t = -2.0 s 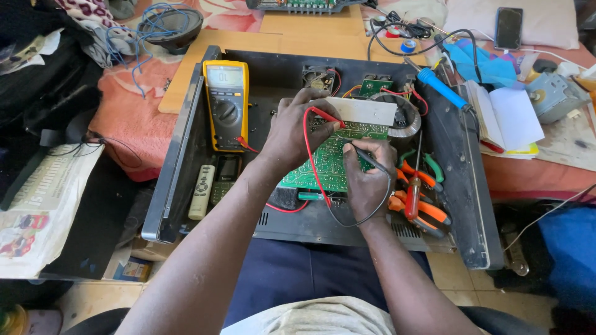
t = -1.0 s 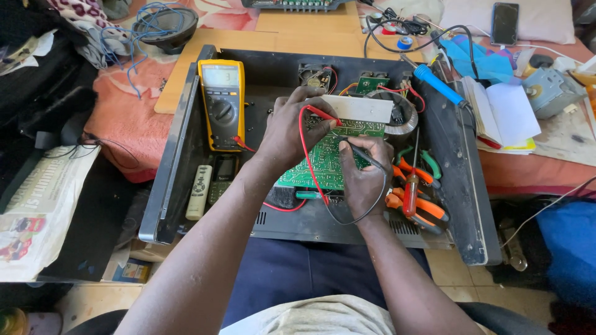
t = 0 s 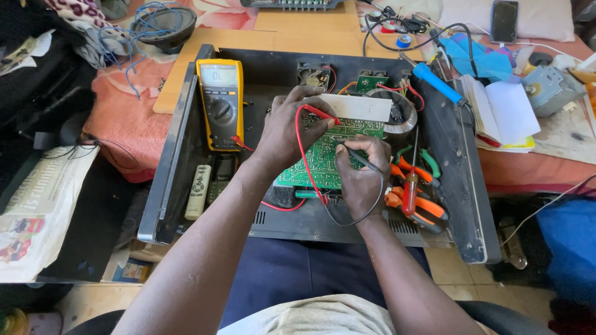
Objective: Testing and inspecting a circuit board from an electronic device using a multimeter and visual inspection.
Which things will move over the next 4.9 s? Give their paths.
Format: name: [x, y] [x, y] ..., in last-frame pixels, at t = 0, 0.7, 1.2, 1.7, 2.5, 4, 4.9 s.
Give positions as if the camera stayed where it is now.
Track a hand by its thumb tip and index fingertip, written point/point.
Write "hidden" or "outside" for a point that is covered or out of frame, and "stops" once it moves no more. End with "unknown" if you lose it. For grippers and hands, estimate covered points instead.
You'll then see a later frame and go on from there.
black multimeter probe: [358, 157] [347, 160] [347, 162] [345, 162] [348, 162] [370, 164] [357, 164]
right hand: [342, 149]/[347, 147] [338, 149]/[342, 147] [335, 150]/[340, 147] [334, 151]/[339, 146] [338, 151]/[341, 147] [360, 148]/[362, 146] [345, 150]/[349, 147]

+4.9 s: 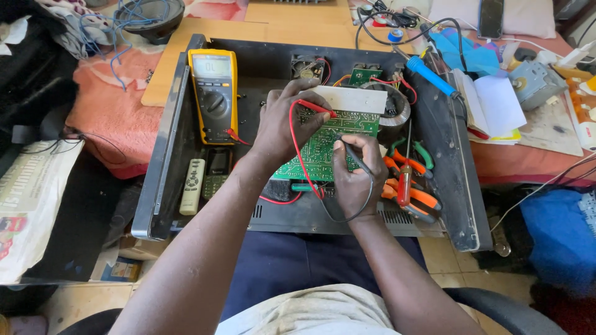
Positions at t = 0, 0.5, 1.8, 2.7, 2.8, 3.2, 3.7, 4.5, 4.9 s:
red multimeter probe: [319, 108] [315, 110] [321, 155] [322, 150] stops
black multimeter probe: [354, 155] [364, 152] [359, 142] stops
left hand: [328, 117]/[326, 111] [328, 114]/[326, 107] [323, 160]/[325, 144] stops
right hand: [341, 141]/[346, 139] [353, 139]/[356, 135] [350, 136]/[351, 129] stops

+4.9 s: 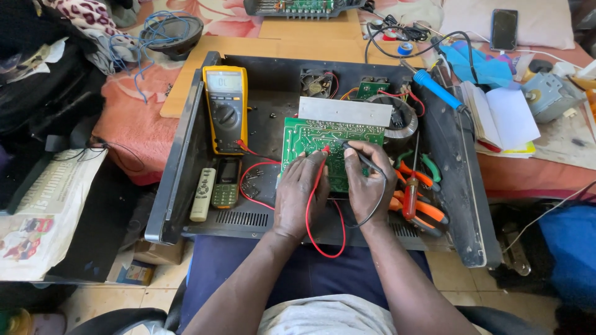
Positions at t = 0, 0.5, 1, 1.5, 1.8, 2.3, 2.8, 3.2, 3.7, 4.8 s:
red multimeter probe: [323, 161] [325, 162] [325, 163] [325, 164] [327, 164] [292, 155] [274, 177] [271, 182] stops
black multimeter probe: [360, 155] [369, 158] [372, 158] [380, 156] [395, 155] stops
left hand: [326, 168]/[327, 154] [327, 170]/[328, 156] [328, 168]/[328, 155] [330, 168]/[329, 156] [330, 169]/[330, 157] [299, 167]/[306, 153] [267, 191]/[275, 168] [232, 201]/[237, 191] [239, 205]/[233, 205] [272, 208]/[269, 205]
right hand: [349, 150]/[350, 141] [359, 151]/[360, 143] [363, 152]/[362, 145] [377, 152]/[373, 145] [389, 152]/[393, 142] [393, 148]/[392, 138] [389, 147]/[388, 136] [389, 158]/[390, 135] [388, 156]/[386, 140] [392, 153]/[393, 137]

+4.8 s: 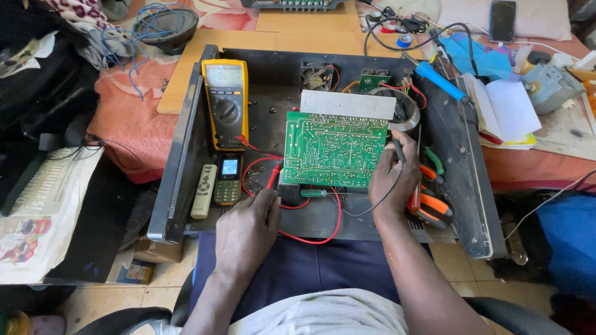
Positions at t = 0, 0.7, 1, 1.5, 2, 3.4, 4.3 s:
black multimeter probe: [399, 151] [393, 167] [394, 170] [392, 174] [395, 178] stops
left hand: [275, 204]/[272, 201] [300, 205]/[296, 197] [299, 206]/[295, 197] [297, 209]/[296, 199] stops
right hand: [395, 146]/[396, 131] [393, 164]/[386, 147] [414, 168]/[404, 149] [395, 164]/[389, 152] [395, 168]/[390, 157] [391, 171]/[386, 160] [389, 177]/[391, 162]

